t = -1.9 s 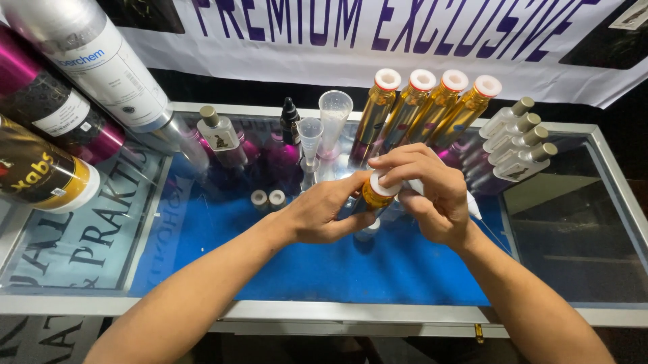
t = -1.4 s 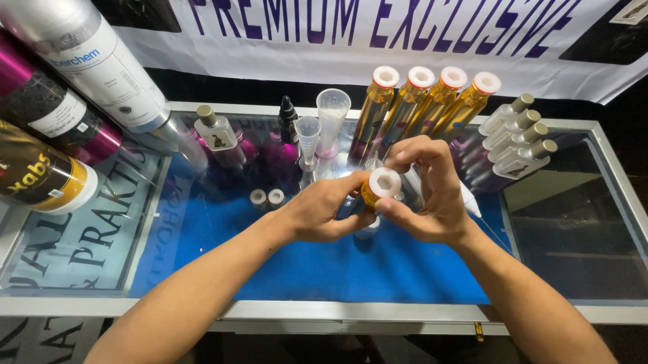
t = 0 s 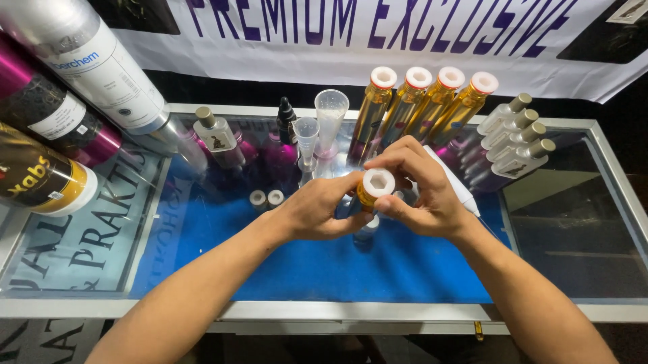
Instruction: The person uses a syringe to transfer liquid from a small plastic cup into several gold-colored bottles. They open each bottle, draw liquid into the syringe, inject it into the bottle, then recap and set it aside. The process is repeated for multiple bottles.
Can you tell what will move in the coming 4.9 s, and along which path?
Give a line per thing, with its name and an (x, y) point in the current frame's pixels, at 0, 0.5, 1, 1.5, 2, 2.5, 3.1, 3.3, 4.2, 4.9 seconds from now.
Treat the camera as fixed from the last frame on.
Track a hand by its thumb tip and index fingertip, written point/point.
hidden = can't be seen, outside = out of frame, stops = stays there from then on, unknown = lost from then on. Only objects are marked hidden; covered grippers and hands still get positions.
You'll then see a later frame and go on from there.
gold bottle: (364, 198) (365, 205) (357, 194) (367, 148) (363, 145) (360, 143) (348, 111) (352, 103) stops
white cap with red ring: (379, 183) (380, 182) (367, 168) (389, 128) (373, 112) (371, 112) (353, 79) stops
small clear measuring cup: (306, 142) (306, 142) (308, 140) (317, 148) (322, 148) (318, 152) (314, 157) (318, 160) (332, 166) (329, 136)
large clear measuring cup: (330, 119) (330, 119) (330, 119) (330, 119) (330, 119) (330, 119) (323, 127) (330, 132) (374, 164) (371, 164)
left hand: (373, 216)/(375, 189) (334, 209)/(287, 204) (331, 165)/(303, 149) (336, 165)/(326, 153) (336, 168)/(334, 154) (333, 173)/(327, 159) (331, 185)/(326, 169) (332, 191)/(327, 177) (333, 193)/(328, 155) (334, 158)/(319, 130)
right hand: (374, 205)/(365, 164) (362, 223)/(352, 183) (350, 208)/(360, 182) (363, 167)/(377, 143) (354, 163)/(374, 126) (351, 174)/(361, 171) (346, 171)/(347, 142) (352, 162)/(353, 130) (359, 187)/(365, 141) (355, 181)/(358, 148)

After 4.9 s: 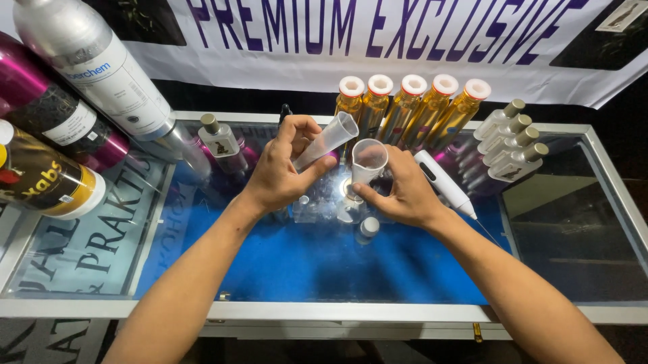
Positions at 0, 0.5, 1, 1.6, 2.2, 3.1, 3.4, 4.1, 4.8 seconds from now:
left hand: (332, 163)/(317, 136) (333, 156)/(320, 120) (329, 150)/(323, 126) (330, 147)/(326, 130) (329, 148)/(327, 129) (328, 146)/(328, 129) (328, 146)/(328, 129) (328, 144)/(327, 129) (325, 142)/(327, 128)

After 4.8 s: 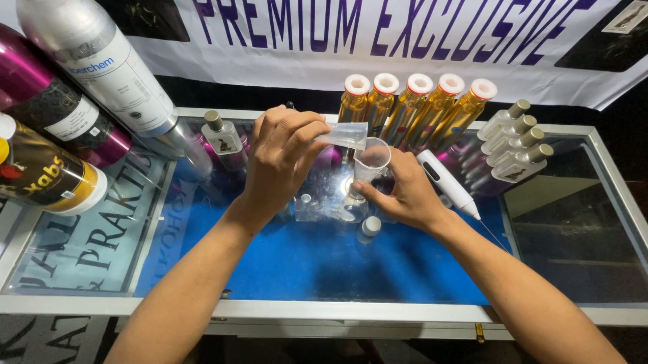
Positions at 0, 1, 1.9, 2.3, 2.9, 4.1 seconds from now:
small clear measuring cup: (342, 134) (345, 138) (329, 130) (321, 132) (315, 116) (315, 116)
large clear measuring cup: (369, 165) (369, 165) (367, 167) (367, 167) (352, 162) (328, 139)
left hand: (329, 140)/(333, 126) (332, 139)/(337, 131) (331, 149)/(320, 125) (326, 150)/(316, 128) (344, 195)/(331, 165) (331, 168)/(316, 163)
right hand: (351, 182)/(355, 152) (350, 182)/(356, 155) (352, 190)/(358, 154) (365, 189)/(364, 155) (358, 189)/(353, 166) (379, 131)/(397, 84)

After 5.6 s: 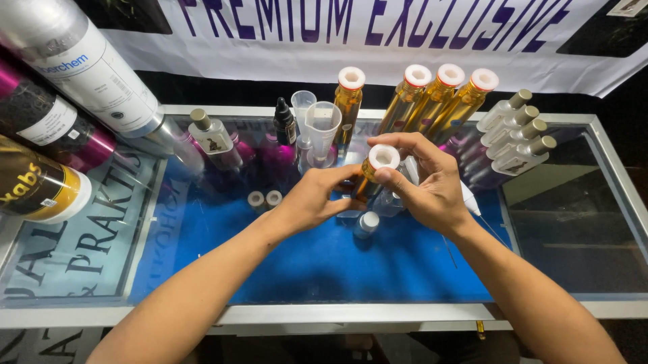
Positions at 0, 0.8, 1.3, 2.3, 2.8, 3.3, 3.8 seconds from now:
gold bottle: (369, 182) (369, 188) (372, 186) (373, 192) stops
white cap with red ring: (384, 158) (384, 167) (390, 166) (381, 167) (386, 168) (386, 169) (393, 167)
left hand: (368, 205)/(376, 170) (365, 206)/(373, 177) (369, 208)/(376, 177) (374, 214)/(375, 187) stops
right hand: (372, 172)/(376, 135) (385, 176)/(370, 151) (376, 189)/(387, 144) (403, 181)/(381, 126) (396, 180)/(381, 148) (405, 187)/(386, 127) (394, 184)/(400, 137)

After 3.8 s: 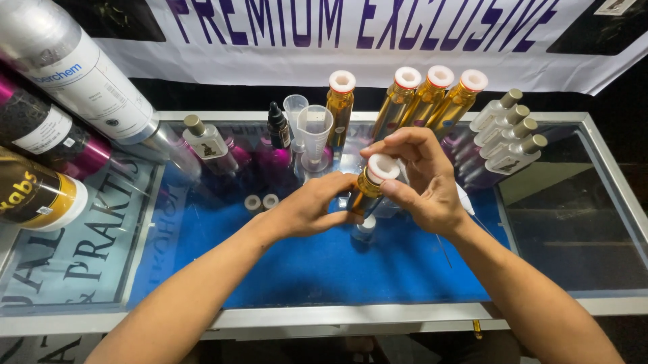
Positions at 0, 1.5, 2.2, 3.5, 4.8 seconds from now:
gold bottle: (367, 194) (368, 194) (369, 194) (367, 216) (370, 217)
white cap with red ring: (383, 168) (367, 170) stops
clear plastic syringe: hidden (407, 159) (402, 159) (445, 138) (427, 151)
left hand: (365, 218)/(370, 190) (365, 227)/(368, 191) (369, 209)/(384, 175) (364, 198)/(381, 223) (369, 205)/(391, 216)
right hand: (383, 185)/(388, 138) (400, 161)/(406, 155) (398, 169)/(408, 157) (485, 111)/(456, 105) (445, 113)/(428, 113)

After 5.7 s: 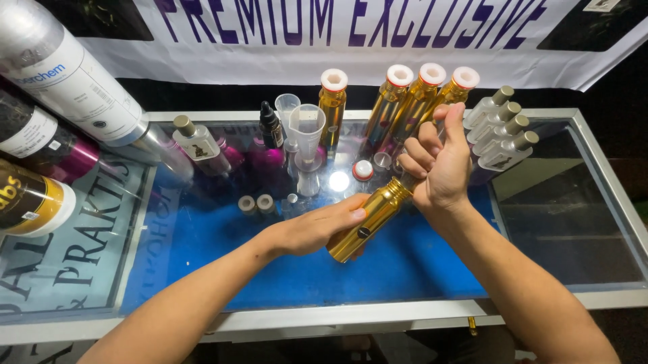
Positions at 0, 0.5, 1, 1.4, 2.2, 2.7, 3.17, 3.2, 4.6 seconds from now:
gold bottle: (369, 219) (363, 206) (373, 199) (373, 199) (370, 204) stops
small clear measuring cup: (286, 115) (286, 115) (286, 115) (286, 115) (286, 115) (286, 115) (293, 121) (292, 121) (314, 150)
large clear measuring cup: (307, 132) (307, 132) (307, 132) (307, 132) (307, 132) (322, 136) (339, 138) stops
clear plastic syringe: (438, 136) (452, 116) (465, 118) stops
left hand: (366, 209)/(388, 215) (360, 204)/(386, 192) (367, 218)/(385, 180) (366, 217)/(386, 180) (308, 182)/(304, 183) (323, 181)/(318, 169) (307, 176)/(305, 162) (305, 175)/(302, 162) (323, 156)/(297, 141)
right hand: (464, 105)/(437, 114) (477, 92)/(462, 83) (509, 98)/(476, 93) (506, 99)/(473, 95) (510, 99)/(475, 95) stops

